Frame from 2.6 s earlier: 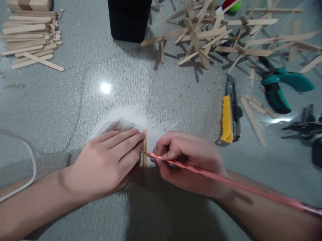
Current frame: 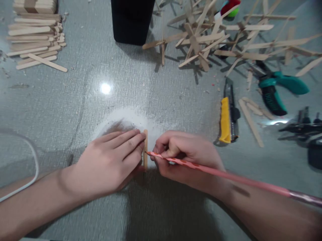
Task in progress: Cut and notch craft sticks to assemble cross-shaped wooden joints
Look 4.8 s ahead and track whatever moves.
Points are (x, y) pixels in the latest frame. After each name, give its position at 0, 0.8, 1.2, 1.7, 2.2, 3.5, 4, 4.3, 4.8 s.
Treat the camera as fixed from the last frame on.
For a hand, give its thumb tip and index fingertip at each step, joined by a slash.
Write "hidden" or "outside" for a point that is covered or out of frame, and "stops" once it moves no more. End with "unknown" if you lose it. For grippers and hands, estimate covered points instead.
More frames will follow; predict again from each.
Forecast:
pink pencil: (221, 174) (225, 173) (232, 172) (229, 177) (153, 102) (164, 88) stops
yellow and black utility knife: (228, 115) (228, 115) (228, 115) (228, 115) (228, 115) (217, 94) (223, 93) (210, 96) (199, 104)
wooden craft stick: (145, 149) (145, 149) (145, 149) (145, 149) (143, 144) (138, 144) stops
left hand: (142, 160)/(146, 146) (143, 164)/(146, 148) (143, 164)/(143, 148) (134, 154)/(142, 150) (146, 163)/(146, 136) unknown
right hand: (158, 153)/(174, 163) (157, 152)/(175, 162) (164, 146)/(177, 157) (168, 141)/(177, 141) (156, 118)/(158, 107) (199, 99)/(207, 89) (193, 91)/(201, 76) (196, 89)/(200, 75) (193, 95)/(196, 85)

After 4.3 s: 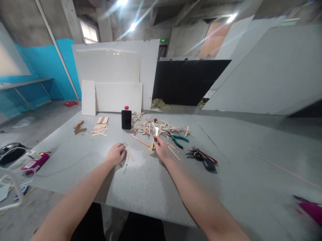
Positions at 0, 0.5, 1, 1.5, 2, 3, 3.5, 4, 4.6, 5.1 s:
yellow and black utility knife: (154, 142) (153, 145) (158, 149) (150, 150) (151, 148) (148, 151) (147, 152) (145, 153) (146, 154) (146, 156)
left hand: (128, 152)/(127, 147) (130, 152)/(130, 151) (128, 148)/(132, 150) (130, 152)/(134, 154) (130, 151)/(134, 150) (130, 152)/(135, 150) (130, 152)/(135, 150) (132, 156)/(135, 153) stops
right hand: (151, 141)/(153, 137) (152, 143)/(154, 140) (154, 146)/(154, 146) (142, 146)/(142, 143) (142, 148)/(141, 146) (142, 152)/(137, 149) (141, 153)/(136, 149) (140, 152)/(135, 149) (140, 153)/(136, 151) (139, 154)/(136, 154)

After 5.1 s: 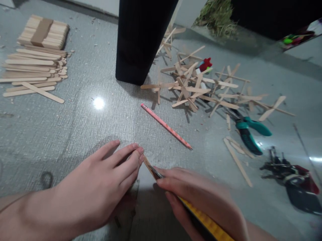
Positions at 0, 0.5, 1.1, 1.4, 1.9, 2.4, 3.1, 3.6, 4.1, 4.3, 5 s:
yellow and black utility knife: (197, 217) (198, 212) (199, 206) (194, 208) (194, 216) (196, 220) (205, 210) (201, 205) (199, 208) (204, 204) (201, 205)
left hand: (135, 188)/(141, 165) (137, 191)/(143, 165) (136, 192)/(144, 164) (137, 193)/(143, 164) (142, 203)/(139, 167) (138, 200)/(139, 166) (139, 200)/(143, 166) (138, 195)/(144, 166) (137, 198)/(146, 164) stops

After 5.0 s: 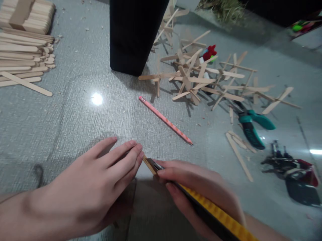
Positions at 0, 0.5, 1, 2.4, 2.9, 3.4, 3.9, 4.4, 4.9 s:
yellow and black utility knife: (202, 205) (202, 209) (201, 211) hidden (204, 222) (207, 219) (207, 211) (204, 210) (199, 215)
left hand: (136, 197)/(144, 161) (134, 199)/(144, 160) (136, 202)/(144, 162) (138, 206)/(141, 162) (136, 208)/(141, 162) (137, 208)/(142, 159) (140, 207)/(144, 162) stops
right hand: (170, 180)/(160, 179) (170, 187)/(157, 180) (167, 179)/(156, 182) unknown

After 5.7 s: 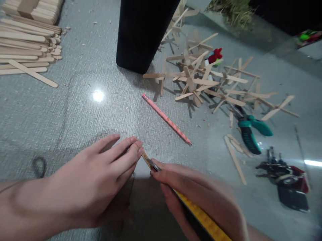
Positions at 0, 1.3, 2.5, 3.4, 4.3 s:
yellow and black utility knife: hidden (215, 211) (184, 215) (169, 223) (178, 220)
left hand: (135, 203)/(139, 158) (141, 145)/(143, 152) (141, 145)/(141, 153) (140, 144)/(140, 153) (142, 144)/(141, 158)

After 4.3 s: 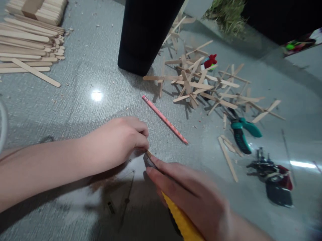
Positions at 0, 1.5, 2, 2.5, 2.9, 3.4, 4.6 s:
yellow and black utility knife: (176, 213) hidden (183, 212) (188, 205) (192, 200) (187, 204) (192, 205)

